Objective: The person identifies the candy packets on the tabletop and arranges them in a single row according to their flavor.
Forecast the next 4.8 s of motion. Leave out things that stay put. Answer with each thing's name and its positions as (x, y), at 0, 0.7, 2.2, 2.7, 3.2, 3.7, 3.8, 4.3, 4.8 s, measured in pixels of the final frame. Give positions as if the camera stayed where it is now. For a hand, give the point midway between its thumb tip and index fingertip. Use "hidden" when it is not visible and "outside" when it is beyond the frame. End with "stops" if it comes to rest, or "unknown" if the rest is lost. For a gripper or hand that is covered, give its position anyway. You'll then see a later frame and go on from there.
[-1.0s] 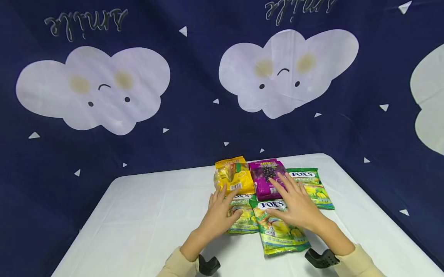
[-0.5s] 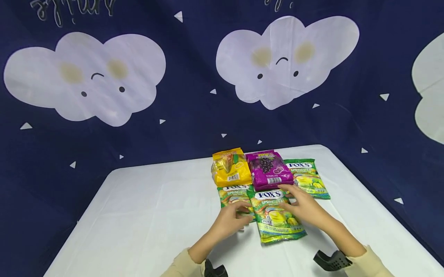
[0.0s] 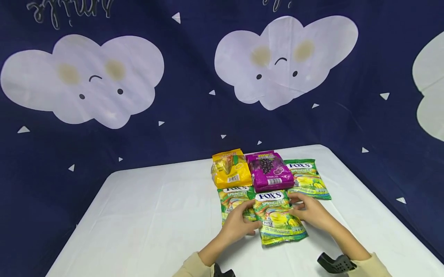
green Fox's candy packet: (278, 217) (279, 217) (265, 223) (243, 221) (223, 212) (203, 204) (199, 203) (180, 201) (168, 197)
left hand: (260, 213) (259, 215) (244, 217) (224, 215) (205, 208) (186, 202) (181, 202) (163, 199) (151, 195)
right hand: (288, 203) (291, 205) (280, 210) (260, 208) (241, 200) (220, 193) (216, 192) (198, 192) (186, 192)

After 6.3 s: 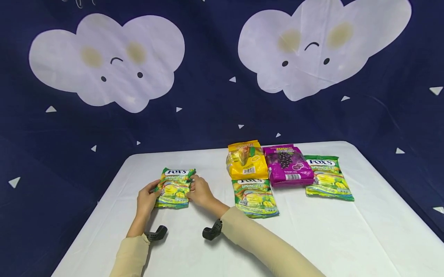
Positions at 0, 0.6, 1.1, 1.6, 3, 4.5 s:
left hand: (159, 185) (159, 185) (161, 184) (186, 178) (239, 193) (237, 193)
right hand: (189, 186) (189, 186) (191, 186) (197, 183) (259, 187) (270, 194)

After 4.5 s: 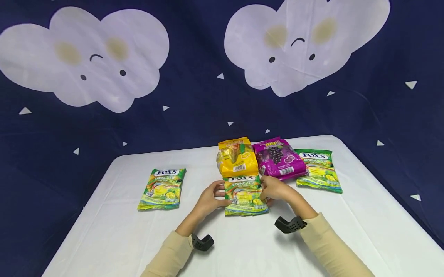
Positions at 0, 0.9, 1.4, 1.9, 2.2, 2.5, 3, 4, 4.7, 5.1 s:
green Fox's candy packet: (245, 195) (244, 198) (243, 198) (241, 198) (237, 199) (234, 199) (227, 197) (206, 188) (194, 184) (193, 183)
left hand: (229, 191) (227, 193) (227, 193) (224, 192) (219, 193) (216, 193) (209, 191) (189, 182) (178, 181) (178, 181)
right hand: (261, 190) (260, 191) (261, 191) (258, 190) (255, 191) (252, 191) (244, 189) (224, 179) (211, 176) (209, 178)

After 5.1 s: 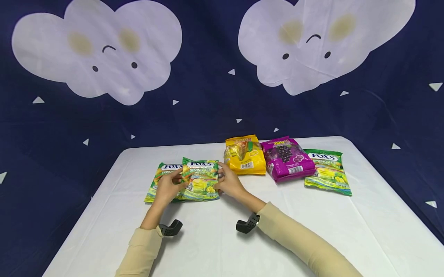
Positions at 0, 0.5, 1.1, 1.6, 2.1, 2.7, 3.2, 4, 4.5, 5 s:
left hand: (185, 176) (188, 177) (188, 179) (188, 178) (187, 179) (192, 177) (233, 182) (291, 189) (305, 185) (305, 181)
right hand: (216, 174) (213, 178) (213, 181) (213, 181) (215, 181) (232, 185) (259, 189) (304, 184) (344, 171) (351, 174)

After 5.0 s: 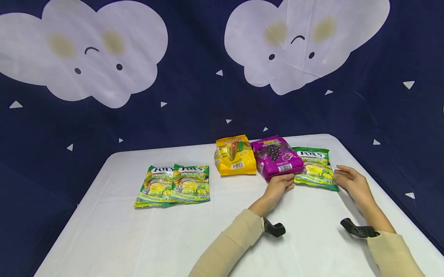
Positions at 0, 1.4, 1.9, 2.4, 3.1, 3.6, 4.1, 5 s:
green Fox's candy packet: (314, 168) (322, 194) (325, 201) (321, 211) (286, 203) (263, 201) (245, 196) (227, 191)
left hand: (294, 178) (303, 192) (306, 198) (301, 205) (269, 198) (246, 195) (229, 190) (212, 186)
right hand: (337, 170) (341, 196) (347, 203) (343, 209) (304, 200) (280, 197) (263, 192) (241, 183)

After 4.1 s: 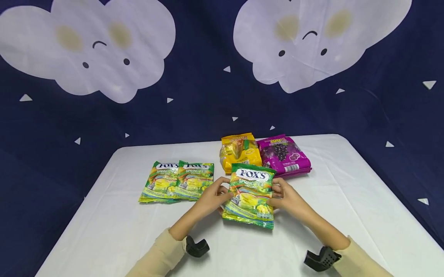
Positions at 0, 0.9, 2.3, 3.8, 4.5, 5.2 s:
green Fox's candy packet: (250, 195) (232, 190) (230, 183) stops
left hand: (234, 189) (216, 184) (214, 178) (213, 176) (222, 151) (227, 150)
right hand: (268, 192) (246, 182) (243, 174) (249, 168) (254, 147) (254, 145)

